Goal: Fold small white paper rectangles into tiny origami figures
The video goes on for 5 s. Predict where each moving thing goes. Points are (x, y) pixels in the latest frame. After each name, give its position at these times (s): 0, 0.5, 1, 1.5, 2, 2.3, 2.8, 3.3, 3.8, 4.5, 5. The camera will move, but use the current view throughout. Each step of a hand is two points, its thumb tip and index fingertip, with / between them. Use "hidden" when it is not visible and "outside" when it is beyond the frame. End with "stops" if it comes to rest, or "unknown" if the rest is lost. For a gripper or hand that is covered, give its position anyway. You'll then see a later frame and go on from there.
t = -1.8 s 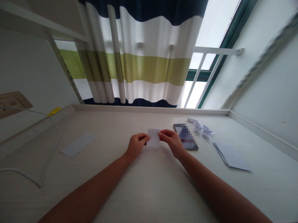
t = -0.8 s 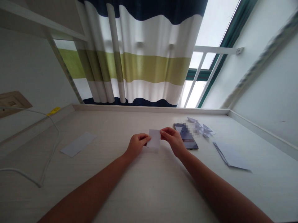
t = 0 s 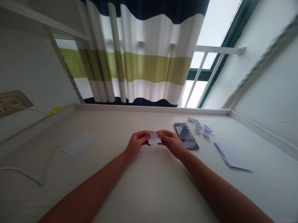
left hand: (152, 136)/(154, 132) (149, 137)/(154, 135) (154, 141)/(153, 132) (154, 137)/(151, 136) (154, 136)/(154, 136) (154, 137)/(154, 137) (154, 137)/(154, 137) (154, 137)/(155, 137) (153, 135)/(153, 139) (155, 137)/(155, 139) (156, 138)/(156, 141)

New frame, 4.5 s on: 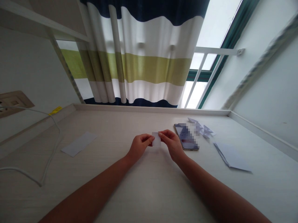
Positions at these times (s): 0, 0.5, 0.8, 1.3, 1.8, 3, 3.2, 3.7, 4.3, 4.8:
small white folding paper: (156, 139) (157, 138) (157, 137) (157, 138) (154, 137) (155, 138) (153, 137) (153, 141) (152, 144) (151, 145)
right hand: (159, 134)/(160, 135) (160, 133)/(161, 134) (160, 133)/(161, 133) (160, 132)/(161, 133) (158, 135)/(157, 131) (157, 136)/(156, 132) (156, 137)/(156, 133) (155, 139)/(157, 136) (154, 139)/(157, 138) (155, 140)/(153, 138)

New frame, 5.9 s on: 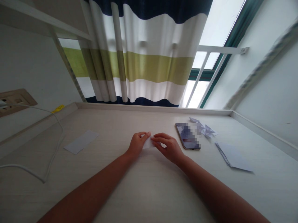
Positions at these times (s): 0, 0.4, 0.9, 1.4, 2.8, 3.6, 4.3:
small white folding paper: (149, 143) (151, 136) (153, 139) (154, 138) (152, 136) (151, 135) (156, 141)
left hand: (151, 133)/(152, 138) (156, 138)/(153, 130) (156, 141)/(154, 129) (157, 141)/(154, 131) (157, 139)/(153, 133) (154, 136)/(150, 133) (157, 138)/(156, 136)
right hand: (155, 144)/(150, 140) (157, 139)/(153, 136) (157, 136)/(156, 137) (157, 136)/(157, 137) (156, 137)/(156, 139) (156, 137)/(157, 139) (158, 137)/(160, 138)

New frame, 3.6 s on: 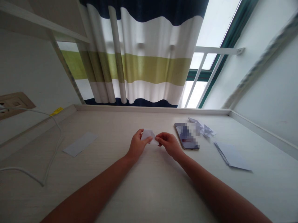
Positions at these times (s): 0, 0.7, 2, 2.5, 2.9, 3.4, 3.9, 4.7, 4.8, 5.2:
small white folding paper: (149, 136) (155, 142) (157, 144) (156, 144) (156, 144) (156, 145) (155, 144) (155, 144) (155, 144) (157, 146)
left hand: (153, 137)/(149, 133) (156, 139)/(155, 137) (158, 139)/(156, 138) (156, 137)/(157, 141) (157, 139)/(157, 142) (157, 140)/(157, 143) (156, 139)/(156, 142) (156, 139)/(156, 141) (157, 140)/(156, 142) (159, 142)/(156, 146)

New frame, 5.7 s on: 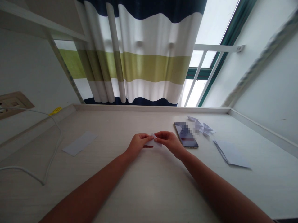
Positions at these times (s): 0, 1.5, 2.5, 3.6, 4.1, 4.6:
left hand: (155, 136)/(154, 140) (158, 140)/(159, 143) (158, 140)/(158, 142) (154, 137)/(149, 140) (158, 141)/(154, 141) (156, 139)/(154, 140)

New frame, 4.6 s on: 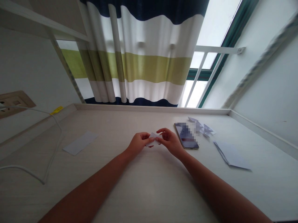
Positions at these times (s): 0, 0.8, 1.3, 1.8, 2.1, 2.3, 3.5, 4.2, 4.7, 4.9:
small white folding paper: (154, 139) (154, 137) (153, 135) (154, 133) (154, 134) (152, 135) (153, 136) (155, 139) stops
left hand: (157, 139)/(155, 140) (152, 135)/(153, 134) (154, 137)/(154, 133) (153, 136)/(153, 131) (152, 136)/(153, 134) (153, 136)/(153, 134) (153, 135)/(154, 134) (155, 136)/(157, 135) (155, 136)/(157, 137) (156, 138)/(157, 140)

